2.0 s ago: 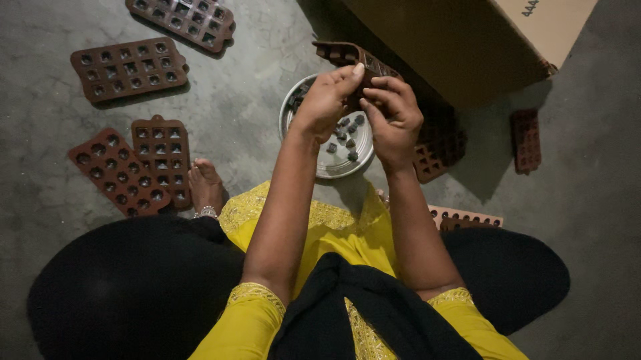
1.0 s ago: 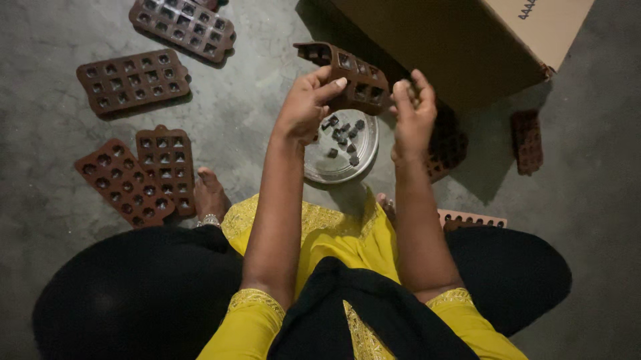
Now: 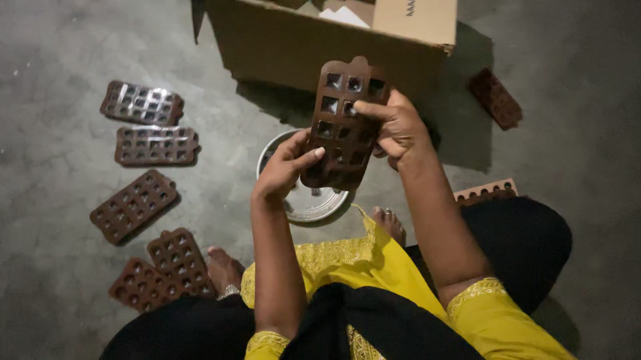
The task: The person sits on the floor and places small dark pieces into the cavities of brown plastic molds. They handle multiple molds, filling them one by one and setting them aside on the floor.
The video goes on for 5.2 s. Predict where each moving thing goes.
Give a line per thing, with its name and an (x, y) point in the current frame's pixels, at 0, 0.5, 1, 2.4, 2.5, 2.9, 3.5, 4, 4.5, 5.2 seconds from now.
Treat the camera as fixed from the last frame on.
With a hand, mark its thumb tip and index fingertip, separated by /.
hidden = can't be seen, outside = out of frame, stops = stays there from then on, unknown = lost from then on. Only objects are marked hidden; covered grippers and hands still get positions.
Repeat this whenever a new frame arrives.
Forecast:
brown silicone mold with shaped cavities: (344, 125) (435, 105) outside (546, 221) (547, 221) (534, 215) (567, 235) (583, 248) (572, 235) (569, 237)
left hand: (322, 152)/(328, 129) (338, 158)/(338, 125) (361, 106)/(364, 86) (385, 103)/(386, 90) (413, 105)/(413, 91) (570, 195)/(567, 179) (485, 204)/(498, 189) (509, 210)/(509, 200) (490, 210)/(502, 189) (475, 229)/(497, 190)
right hand: (360, 106)/(365, 83) (411, 98)/(437, 57) (616, 216)/outside (521, 219)/(540, 231) (519, 219)/(536, 234) (497, 222)/(503, 229) (497, 227)/(500, 231) (503, 242)/(510, 246) (507, 232)/(500, 232) (497, 235)/(486, 226)

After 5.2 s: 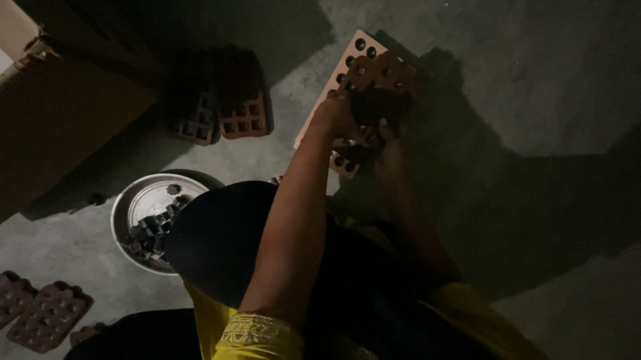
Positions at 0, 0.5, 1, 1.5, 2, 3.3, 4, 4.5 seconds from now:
brown silicone mold with shaped cavities: (378, 95) (375, 102) (380, 84) (366, 95) (361, 97) (273, 135) hidden hidden
brown silicone mold with square cavities: (241, 95) (241, 95) (241, 95) (241, 95) (241, 95) (241, 95) (213, 160) (93, 289)
left hand: (364, 137)/(344, 89) (358, 137)/(351, 92) (364, 110)/(354, 83) (338, 128)/(332, 114) (343, 120)/(337, 88) (56, 188)/(45, 168) (234, 266)/(231, 268) (223, 321)/(219, 323)
right hand: (385, 119)/(378, 116) (396, 109)/(382, 108) (406, 96)/(389, 90) (378, 116)/(381, 107) (375, 115)/(378, 105) (253, 166)/(244, 151) (205, 159)/(209, 149) (110, 296)/(113, 278)

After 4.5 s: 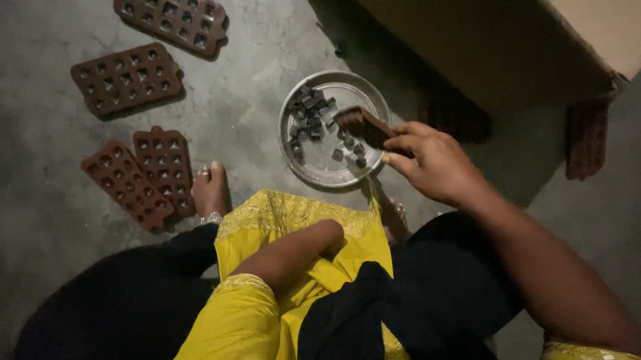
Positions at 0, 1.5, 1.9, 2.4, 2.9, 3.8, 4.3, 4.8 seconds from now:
brown silicone mold with square cavities: (369, 128) (379, 121) (379, 126) (300, 98) (286, 105) (317, 127) (342, 140) (337, 153)
left hand: (292, 217)/(282, 211) (359, 182)/(348, 166) (379, 159)/(381, 119) (289, 100)/(284, 89) (256, 103)/(265, 94) (300, 116)/(306, 110) (327, 126)/(341, 127) (331, 130)/(339, 139)
right hand: (384, 159)/(387, 144) (397, 150)/(393, 133) (383, 150)/(377, 130) (338, 159)/(344, 140) (346, 185)/(343, 166) (355, 161)/(354, 152) (343, 146)/(356, 143) (340, 151)/(350, 149)

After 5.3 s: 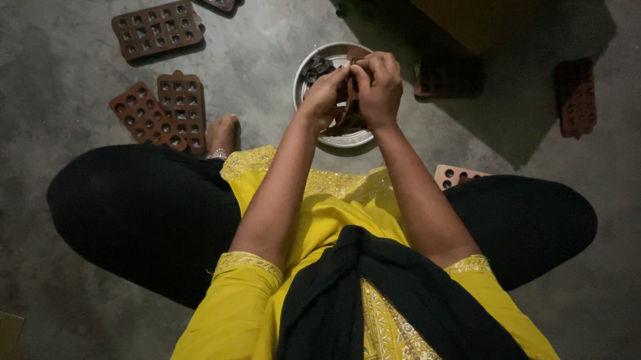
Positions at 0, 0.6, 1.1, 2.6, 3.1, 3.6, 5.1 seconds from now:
brown silicone mold with square cavities: (348, 98) (348, 91) (346, 86) (331, 51) (323, 48) (302, 57) (342, 98)
left hand: (344, 65)/(358, 72) (345, 57)/(360, 66) (346, 62)/(356, 66) (290, 54)/(305, 46) (278, 43)/(288, 32) (271, 51)/(279, 43) (331, 82)/(334, 74)
right hand: (356, 68)/(361, 68) (361, 75)/(360, 66) (362, 76)/(356, 67) (356, 94)/(358, 88) (350, 97)/(350, 89) (351, 163)/(351, 154) (369, 88)/(372, 76)

